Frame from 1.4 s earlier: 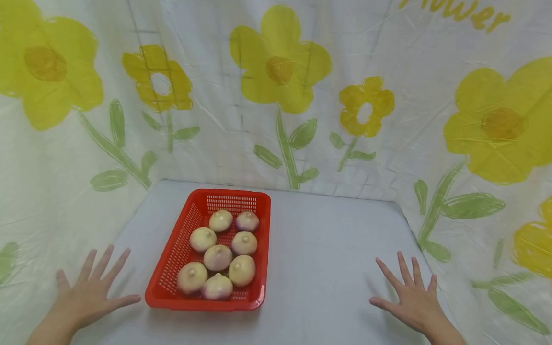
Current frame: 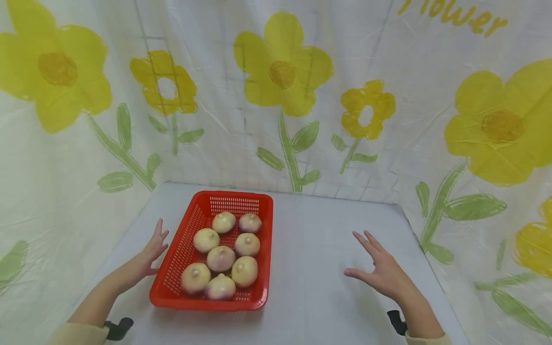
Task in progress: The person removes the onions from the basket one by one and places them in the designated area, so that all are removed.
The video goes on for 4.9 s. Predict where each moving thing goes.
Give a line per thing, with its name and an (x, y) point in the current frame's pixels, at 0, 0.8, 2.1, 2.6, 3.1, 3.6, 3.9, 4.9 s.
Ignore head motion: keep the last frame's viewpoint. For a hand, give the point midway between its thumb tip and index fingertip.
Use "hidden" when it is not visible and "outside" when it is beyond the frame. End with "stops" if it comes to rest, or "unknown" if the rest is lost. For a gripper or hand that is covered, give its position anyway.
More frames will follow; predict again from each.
left hand: (163, 228) (178, 223) stops
right hand: (346, 251) (305, 235) (242, 233) (225, 248) (224, 260) (229, 264) (236, 273) (238, 275)

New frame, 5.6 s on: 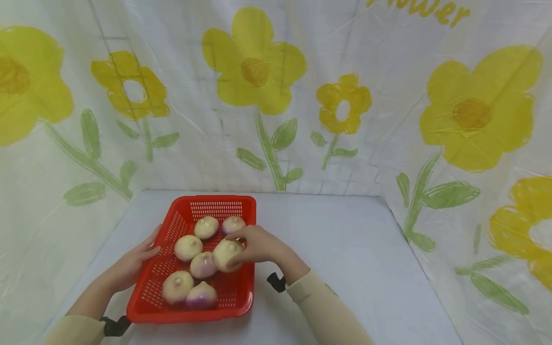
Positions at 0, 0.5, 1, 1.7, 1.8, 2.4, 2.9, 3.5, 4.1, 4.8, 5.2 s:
pale yellow peeled onion: (228, 256) (248, 233) (268, 215) (279, 217) (280, 218) (279, 223) (279, 223) (278, 224) (277, 226) stops
right hand: (221, 253) (242, 229) (264, 213) (278, 212) (278, 213) (278, 219) (277, 220) (276, 220) (276, 221) (278, 218) (271, 209)

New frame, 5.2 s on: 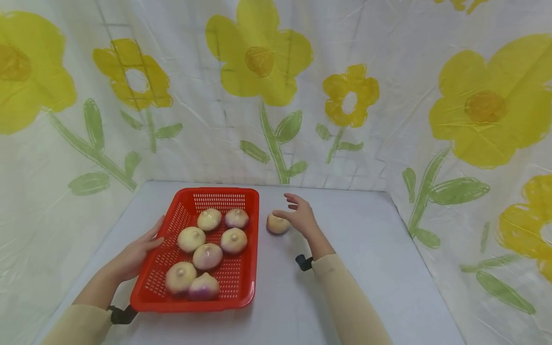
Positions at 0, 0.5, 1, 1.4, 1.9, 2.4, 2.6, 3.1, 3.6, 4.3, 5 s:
cream onion with purple base: (234, 241) (234, 241) (234, 241) (234, 241) (233, 240) (233, 243) (231, 241) (223, 225) (236, 209) (266, 205) (291, 205)
right hand: (274, 203) (247, 203) (228, 216) (220, 223) (219, 234) (227, 238) (225, 238) (217, 224) (231, 207) (261, 203) (287, 203)

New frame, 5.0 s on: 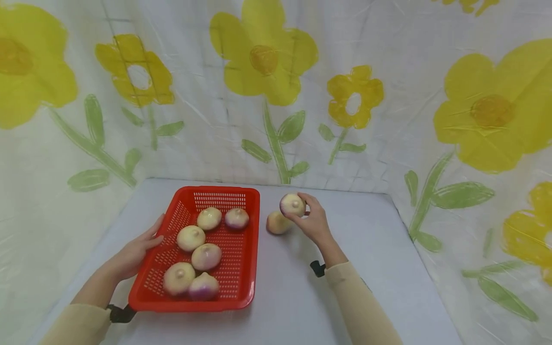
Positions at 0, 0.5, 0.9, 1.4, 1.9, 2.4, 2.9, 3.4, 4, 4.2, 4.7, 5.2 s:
cream onion with purple base: (292, 206) (304, 214) (305, 218) (301, 222) stops
right hand: (289, 204) (301, 211) (302, 217) (298, 219) (299, 219) (303, 212) (278, 201) (237, 201) (221, 200) (218, 202) (227, 212) unknown

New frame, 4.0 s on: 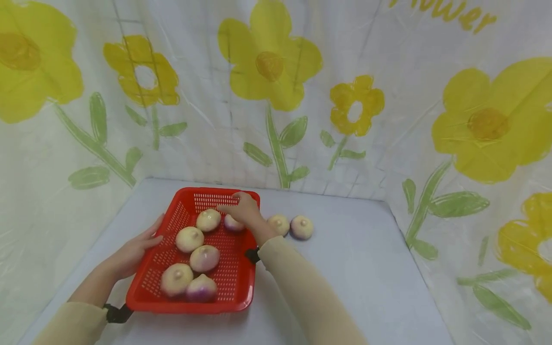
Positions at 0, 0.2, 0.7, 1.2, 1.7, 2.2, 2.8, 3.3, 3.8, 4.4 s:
purple-tinged peeled onion: (234, 222) (234, 222) (230, 221) (227, 220) (223, 219) (225, 212) (245, 205) (265, 202) (290, 201) (317, 208)
right hand: (222, 202) (218, 204) (226, 213) unknown

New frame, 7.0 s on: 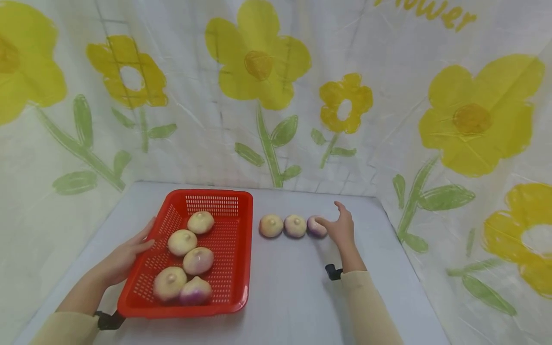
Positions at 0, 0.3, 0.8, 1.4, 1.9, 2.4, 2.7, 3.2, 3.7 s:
pointed purple and white onion: (196, 292) (196, 292) (196, 292) (196, 292) (196, 292) (196, 292) (197, 292) (195, 291) (194, 273)
right hand: (323, 210) (305, 199) (263, 191) (227, 200) (200, 242) (190, 267) (186, 282) (193, 292) (188, 274)

